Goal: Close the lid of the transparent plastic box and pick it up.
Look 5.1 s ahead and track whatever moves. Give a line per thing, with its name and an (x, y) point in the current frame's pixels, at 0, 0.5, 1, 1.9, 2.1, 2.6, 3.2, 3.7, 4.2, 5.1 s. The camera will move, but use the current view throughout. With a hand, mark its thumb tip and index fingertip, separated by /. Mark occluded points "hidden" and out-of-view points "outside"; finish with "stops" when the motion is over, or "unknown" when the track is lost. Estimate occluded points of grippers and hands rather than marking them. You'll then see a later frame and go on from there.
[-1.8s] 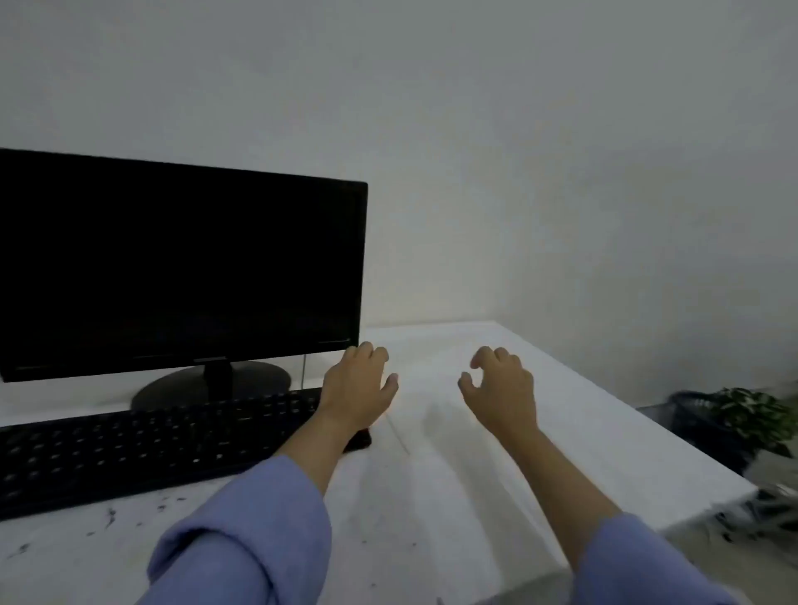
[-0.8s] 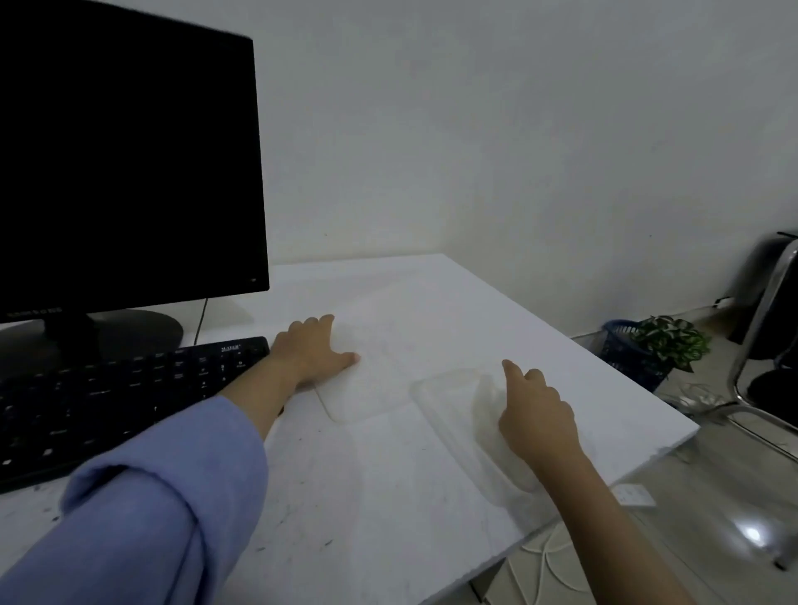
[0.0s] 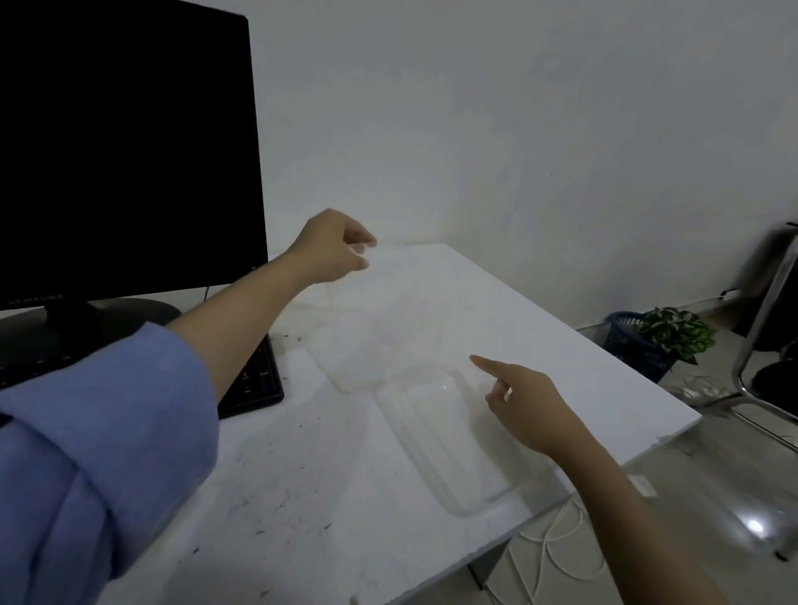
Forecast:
transparent plastic lid: (374, 293) (388, 298) (411, 365) (408, 406) (409, 417) (409, 417) (406, 408) (396, 417) (394, 410) (358, 362)
transparent plastic box: (454, 437) (412, 464) (412, 464) (403, 470) (405, 472) (407, 469) (402, 454) (392, 460) (388, 456) (340, 424)
left hand: (366, 261)/(373, 242) (401, 285)/(417, 275) (450, 470)/(467, 394) (389, 503)/(361, 357) (391, 487)/(363, 361) (395, 494)/(363, 364) (390, 480)/(363, 363) (348, 352)/(330, 383) (351, 297)/(340, 335) (297, 332)/(329, 402)
right hand: (491, 387)/(469, 351) (477, 321)/(454, 329) (450, 336)/(442, 344) (458, 380)/(476, 406) (458, 378)/(450, 414) (461, 383)/(442, 360) (401, 352)/(399, 335) (401, 358)/(403, 350) (421, 311)/(416, 326) (408, 314)/(390, 344)

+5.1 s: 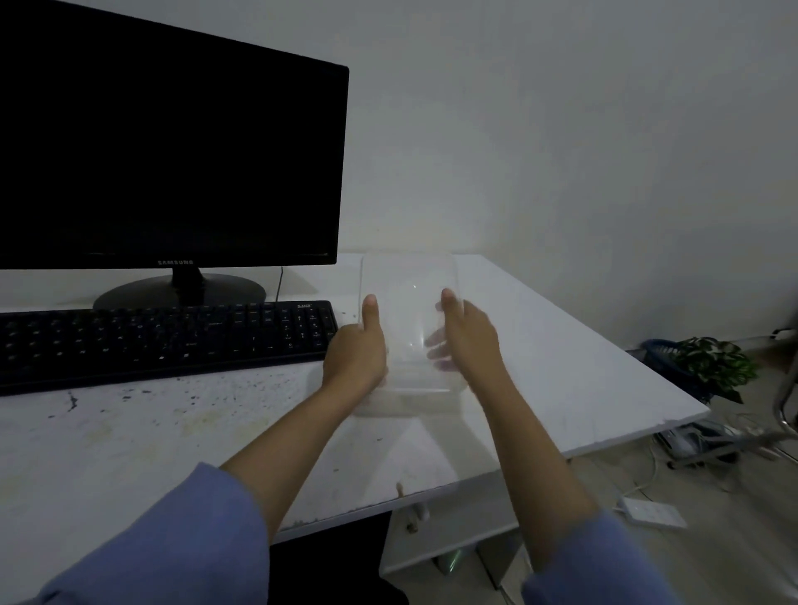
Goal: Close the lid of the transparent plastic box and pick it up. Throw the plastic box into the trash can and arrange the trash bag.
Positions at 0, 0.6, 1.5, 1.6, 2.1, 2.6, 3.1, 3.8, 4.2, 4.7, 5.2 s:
transparent plastic lid: (410, 322) (418, 348) (400, 331) (392, 316) (360, 303) (2, 238) hidden outside outside outside outside
transparent plastic box: (410, 331) (418, 356) (400, 338) (392, 323) (360, 309) (6, 244) hidden outside outside outside outside
left hand: (368, 292)/(385, 352) (382, 259)/(387, 319) (383, 278)/(379, 330) (378, 265)/(373, 316) (344, 288)/(340, 335) outside unknown
right hand: (452, 288)/(435, 313) (468, 324)/(445, 355) (437, 272)/(425, 303) (438, 296)/(415, 336) (408, 292)/(384, 345) (55, 232)/(29, 281) unknown

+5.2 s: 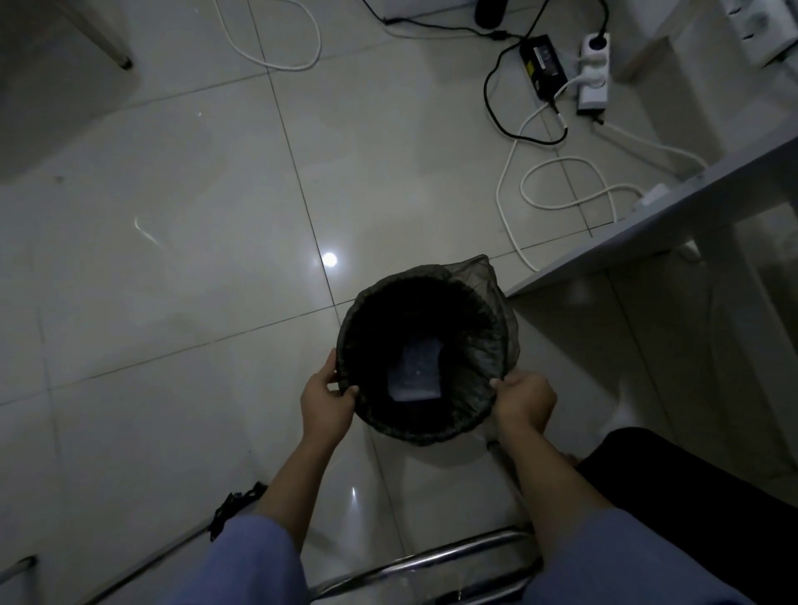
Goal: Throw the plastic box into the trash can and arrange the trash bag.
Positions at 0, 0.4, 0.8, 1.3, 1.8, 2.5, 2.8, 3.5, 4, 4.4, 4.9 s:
black trash bag: (426, 352) (424, 353) (423, 355) (420, 360) (425, 383) (415, 373) (416, 383) (398, 364) (401, 378) (388, 352) (399, 349)
left hand: (352, 390)/(344, 343) (355, 386)/(340, 378) (356, 383)/(343, 381) (355, 340)/(334, 319) (444, 334)/(460, 316) (362, 269)/(344, 285) (358, 352)/(350, 315) (307, 261)/(302, 289) (340, 362)/(335, 343) (269, 324)/(268, 345) (218, 318)/(232, 315)
right hand: (499, 381)/(503, 396) (496, 380)/(490, 387) (495, 343)/(532, 350) (483, 348)/(485, 355) (492, 358)/(473, 331) (497, 353)/(514, 377) (480, 435)/(492, 408) (510, 405)/(517, 411) (469, 430)/(470, 420) (521, 362)/(529, 381) (564, 395)/(570, 379)

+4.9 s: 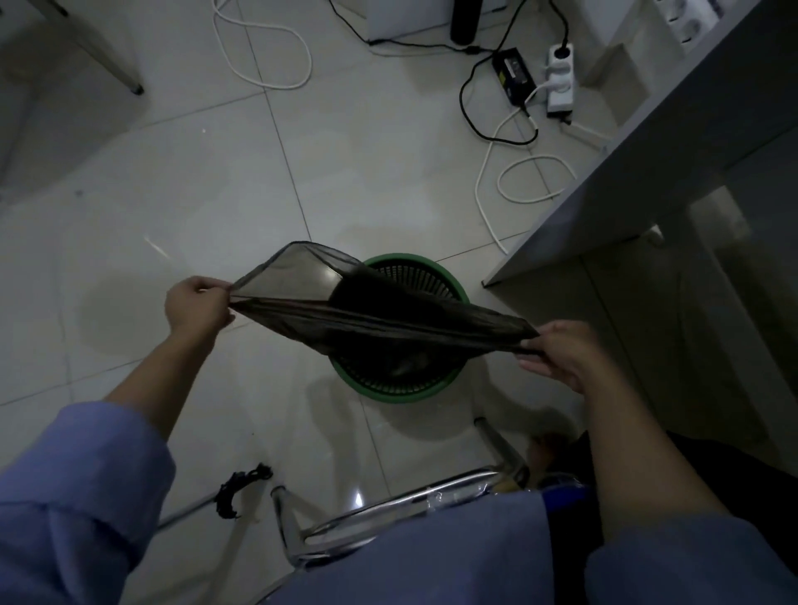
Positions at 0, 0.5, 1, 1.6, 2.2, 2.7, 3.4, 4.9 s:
black trash bag: (383, 322) (397, 319) (391, 316) (394, 319) (394, 333) (396, 331) (408, 335) (412, 309)
left hand: (222, 293)/(233, 290) (443, 345)/(456, 274) (430, 318)/(454, 279) (452, 327)/(444, 274) (400, 326)/(407, 318) (342, 309)/(348, 300) (404, 340)/(410, 318) (443, 321)/(424, 296)
right hand: (523, 349)/(526, 334) (538, 312)/(526, 314) (453, 315)/(446, 302) (440, 321)/(445, 302) (417, 341)/(419, 321) (447, 326)/(453, 316) (425, 336)/(427, 316) (415, 299)/(430, 292)

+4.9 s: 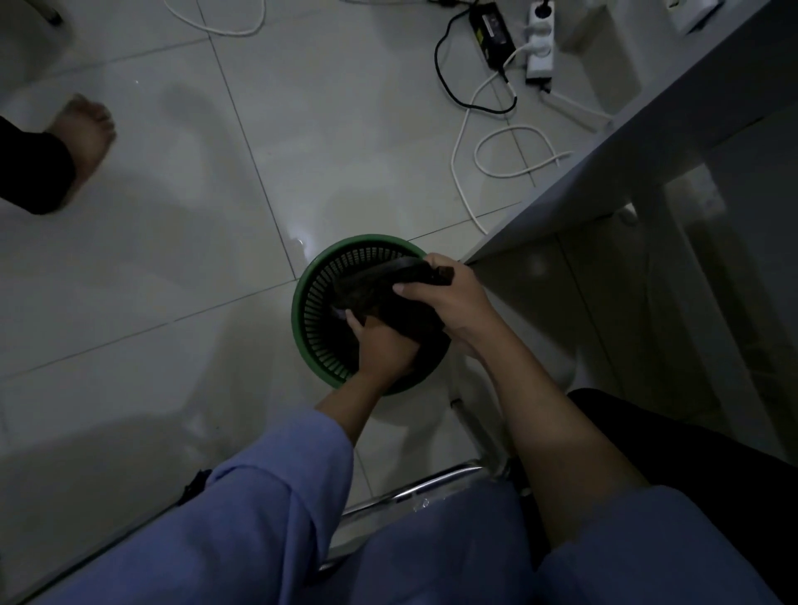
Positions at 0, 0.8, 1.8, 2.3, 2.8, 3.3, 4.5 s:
black trash bag: (391, 299) (376, 289) (365, 305) (374, 291) (384, 291) (385, 281) (393, 314)
left hand: (425, 312)/(402, 282) (397, 298)/(386, 275) (421, 373)/(402, 335) (411, 310)/(379, 285) (419, 312)/(417, 295) (410, 313)/(420, 320) (412, 325)/(411, 322)
right hand: (396, 291)/(412, 283) (376, 334)/(397, 289) (384, 338)/(383, 315) (362, 301)/(389, 254) (382, 262)/(399, 262) (395, 300)/(395, 261) (462, 319)/(448, 314)

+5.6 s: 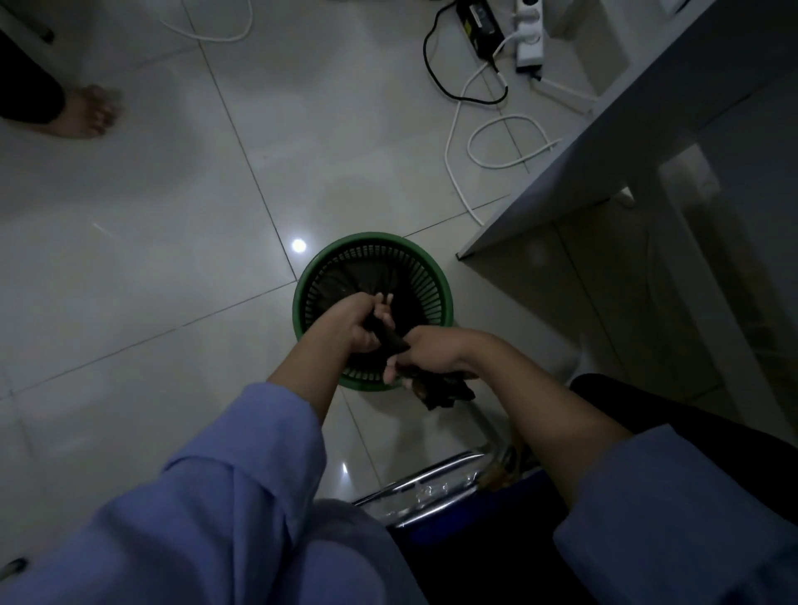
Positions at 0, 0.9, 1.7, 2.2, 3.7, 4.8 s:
left hand: (382, 304)/(391, 302) (381, 312)/(395, 313) (387, 344)/(388, 340) (373, 301)/(384, 322) (369, 345)/(382, 339) (379, 326)/(389, 317)
right hand: (390, 358)/(386, 380) (415, 345)/(414, 355) (408, 338)/(397, 319) (411, 339)/(405, 323) (398, 316)/(406, 306) (404, 311)/(387, 296)

